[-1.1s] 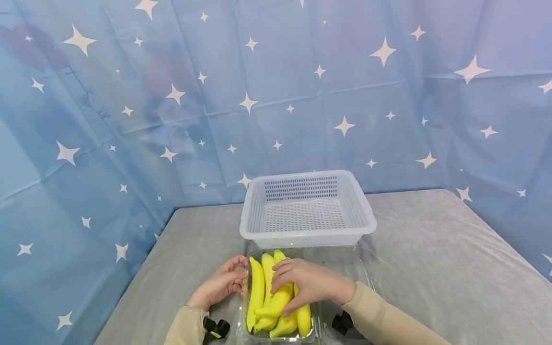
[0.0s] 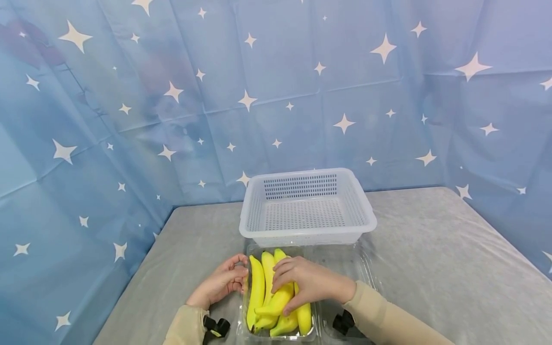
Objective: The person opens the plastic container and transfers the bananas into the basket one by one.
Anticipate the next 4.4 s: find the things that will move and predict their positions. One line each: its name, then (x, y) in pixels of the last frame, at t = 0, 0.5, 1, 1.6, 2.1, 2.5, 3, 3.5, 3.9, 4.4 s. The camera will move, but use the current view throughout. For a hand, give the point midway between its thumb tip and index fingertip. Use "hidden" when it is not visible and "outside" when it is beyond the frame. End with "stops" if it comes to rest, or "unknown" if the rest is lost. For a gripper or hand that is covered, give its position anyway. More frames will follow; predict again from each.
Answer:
yellow banana: (284, 288) (284, 288) (285, 287) (284, 287) (284, 285) (284, 284) (285, 283) (287, 280) (288, 276) (291, 272)
right hand: (283, 305) (283, 307) (283, 306) (284, 304) (284, 303) (284, 304) (285, 304) (287, 300) (288, 298) (290, 293)

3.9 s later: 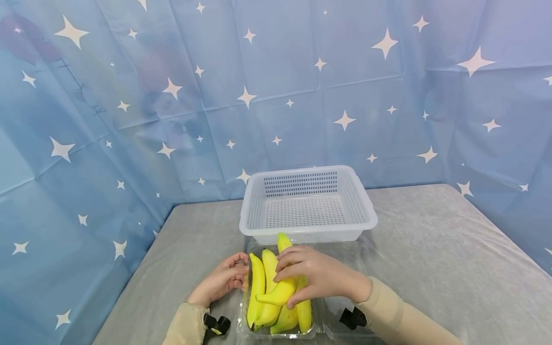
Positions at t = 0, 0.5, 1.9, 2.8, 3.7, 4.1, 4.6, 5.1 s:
yellow banana: (288, 274) (291, 270) (296, 261) (299, 254) (306, 243) (309, 239) (312, 233) (317, 226)
right hand: (288, 297) (290, 292) (295, 283) (298, 275) (305, 263) (309, 259) (313, 251) (317, 244)

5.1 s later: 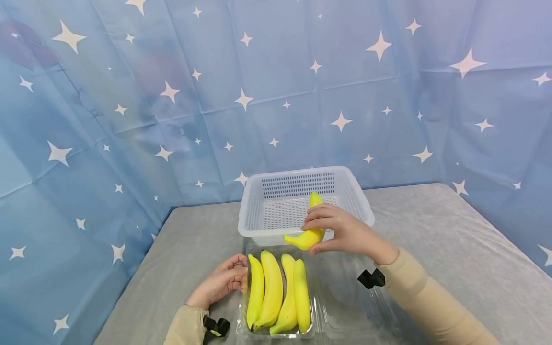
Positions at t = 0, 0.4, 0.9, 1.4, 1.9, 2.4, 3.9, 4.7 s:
yellow banana: (315, 226) (316, 218) (320, 211) (322, 206) (324, 204) (322, 203) (327, 199) (330, 203)
right hand: (315, 243) (317, 238) (319, 229) (322, 223) (323, 219) (321, 218) (324, 211) (327, 215)

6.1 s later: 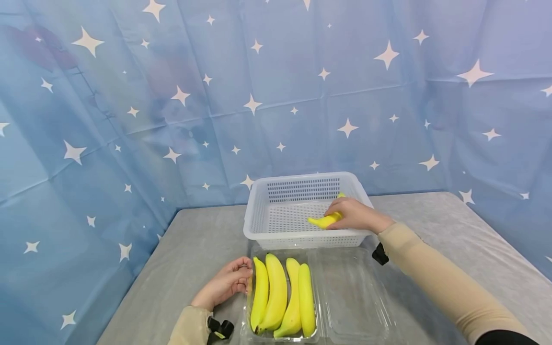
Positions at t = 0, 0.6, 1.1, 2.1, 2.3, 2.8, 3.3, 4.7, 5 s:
yellow banana: (336, 215) (336, 217) (335, 220) (337, 226) (337, 226) (341, 225) stops
right hand: (332, 225) (333, 226) (332, 227) (336, 232) (336, 233) (337, 236) (332, 222) (306, 311) (309, 308)

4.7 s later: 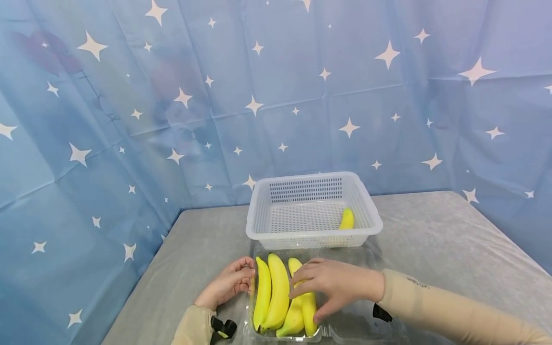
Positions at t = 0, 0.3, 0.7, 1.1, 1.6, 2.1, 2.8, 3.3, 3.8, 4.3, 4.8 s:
yellow banana: (308, 300) (309, 299) (310, 300) (310, 300) (311, 301) (311, 301) hidden hidden (307, 297) (304, 292) (300, 286)

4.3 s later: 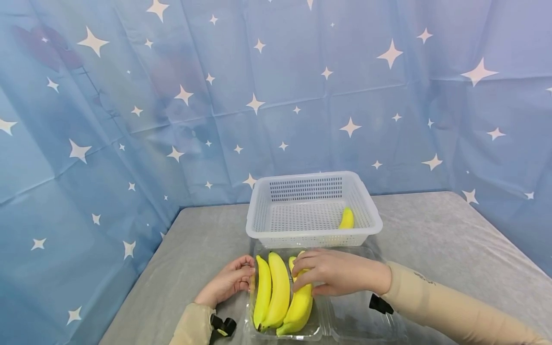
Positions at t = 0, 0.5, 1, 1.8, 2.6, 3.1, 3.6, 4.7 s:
yellow banana: (304, 291) (300, 286) (299, 280) (300, 267) (298, 258) (297, 252) (295, 247) (297, 231)
right hand: (309, 294) (305, 290) (305, 284) (308, 269) (305, 259) (305, 254) (302, 248) (306, 232)

